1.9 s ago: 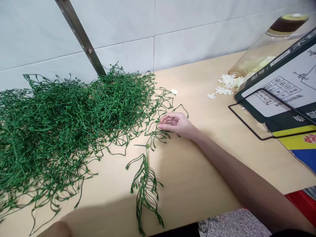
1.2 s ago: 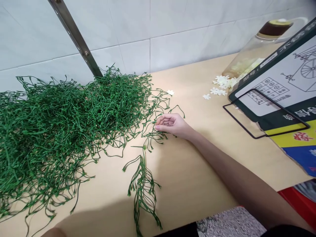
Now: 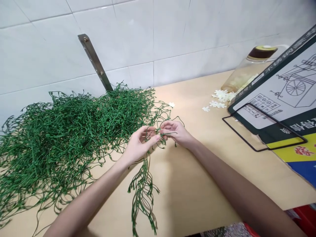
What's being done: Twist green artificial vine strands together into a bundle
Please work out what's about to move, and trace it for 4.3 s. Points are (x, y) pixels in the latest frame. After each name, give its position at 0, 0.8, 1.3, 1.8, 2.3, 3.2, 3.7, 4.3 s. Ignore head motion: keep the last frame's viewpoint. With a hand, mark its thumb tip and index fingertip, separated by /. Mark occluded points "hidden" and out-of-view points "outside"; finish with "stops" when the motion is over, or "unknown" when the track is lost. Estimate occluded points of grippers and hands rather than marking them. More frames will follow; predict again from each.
green artificial vine branch: (145, 180) (143, 184) (138, 185) (141, 180) (141, 182) (140, 184) stops
left hand: (164, 135)/(157, 130) (161, 139)/(159, 141) (161, 151)/(159, 152) (160, 151)/(153, 140) (157, 146)/(154, 145) (157, 152)/(157, 149) (158, 152)/(153, 143) (161, 152)/(153, 141)
right hand: (159, 132)/(160, 130) (160, 136)/(161, 133) (159, 149)/(162, 144) (161, 141)/(160, 137) (158, 143)/(160, 147) (159, 144)/(170, 141) (160, 145)/(165, 141) (162, 145)/(166, 141)

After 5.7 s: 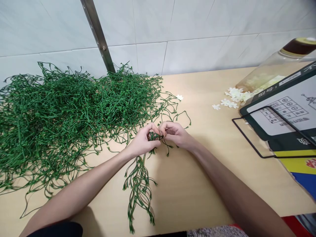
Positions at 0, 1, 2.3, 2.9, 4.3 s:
right hand: (162, 138)/(166, 136) (163, 137)/(164, 134) (162, 139)/(170, 144) (162, 134)/(160, 141) (161, 138)/(159, 138)

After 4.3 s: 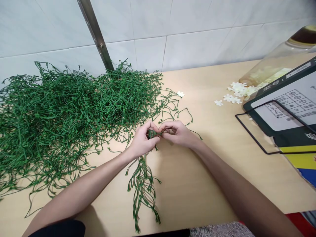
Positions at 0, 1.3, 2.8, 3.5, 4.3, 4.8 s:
left hand: (156, 139)/(156, 134) (157, 141)/(157, 135) (163, 131)/(159, 128) (162, 133)/(150, 129) (160, 131)/(153, 128) (162, 135)/(156, 133)
right hand: (162, 136)/(160, 136) (164, 135)/(165, 142) (161, 128)/(162, 132) (159, 129)/(161, 134) (160, 127)/(163, 134) (157, 133)/(159, 137)

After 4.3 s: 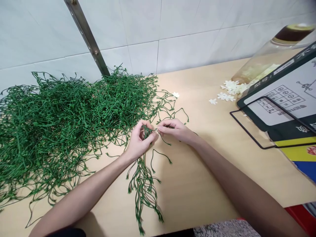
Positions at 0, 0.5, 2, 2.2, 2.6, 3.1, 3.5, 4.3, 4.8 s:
short green vine strand: (160, 153) (160, 153) (160, 153) (160, 153) (175, 145) (173, 110) (176, 112) stops
small tangle of green vine strands: (177, 111) (177, 111) (181, 111) (181, 110) (182, 96) stops
left hand: (157, 133)/(150, 130) (160, 136)/(153, 135) (154, 132)/(149, 129) (154, 133)/(149, 130) (154, 133)/(150, 130) (159, 137)/(155, 131) (162, 139)/(156, 131) (157, 135)/(155, 133) (154, 135)/(152, 128)
right hand: (156, 129)/(160, 136) (154, 135)/(157, 138) (183, 101)/(185, 125) (184, 100)/(182, 120) (181, 112)/(182, 143) (183, 105)/(173, 113) (157, 136)/(157, 133) (157, 135)/(159, 135) (157, 134)/(156, 137)

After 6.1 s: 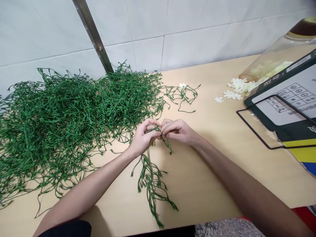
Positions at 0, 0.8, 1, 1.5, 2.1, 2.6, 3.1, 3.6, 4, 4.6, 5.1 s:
left hand: (161, 134)/(159, 126) (159, 135)/(158, 129) (159, 134)/(157, 127) (161, 136)/(154, 130) (159, 131)/(152, 124) (167, 135)/(162, 130) (165, 127)/(168, 127) (121, 110)/(126, 111) (118, 95)/(122, 97) (111, 94)/(117, 84) (169, 123)/(164, 134)
right hand: (164, 135)/(162, 140) (163, 136)/(160, 142) (163, 135)/(161, 140) (163, 137)/(163, 142) (176, 136)/(173, 146) (178, 112)/(173, 118) (165, 134)/(168, 130) (165, 132)/(168, 130) (165, 132)/(167, 130) (164, 131)/(167, 129) (168, 130)/(168, 125)

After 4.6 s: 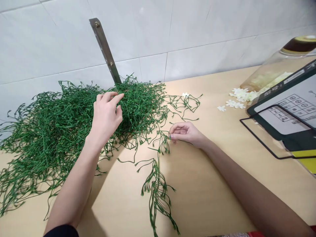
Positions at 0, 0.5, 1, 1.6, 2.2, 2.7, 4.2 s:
green artificial vine branch: (157, 180) (159, 176) (167, 175) (168, 174) (169, 172) (171, 176) (200, 159)
left hand: (122, 103)/(126, 95) (174, 130)/(169, 141) (173, 132)/(169, 132) (169, 134)/(166, 129) (170, 133)/(162, 128) (171, 135)/(161, 131) (171, 136)/(166, 131)
right hand: (169, 137)/(172, 136) (173, 137)/(172, 132) (186, 111)/(176, 123) (170, 137)/(172, 136) (171, 133)/(169, 131) (174, 129)/(172, 131) (173, 139)/(173, 139)

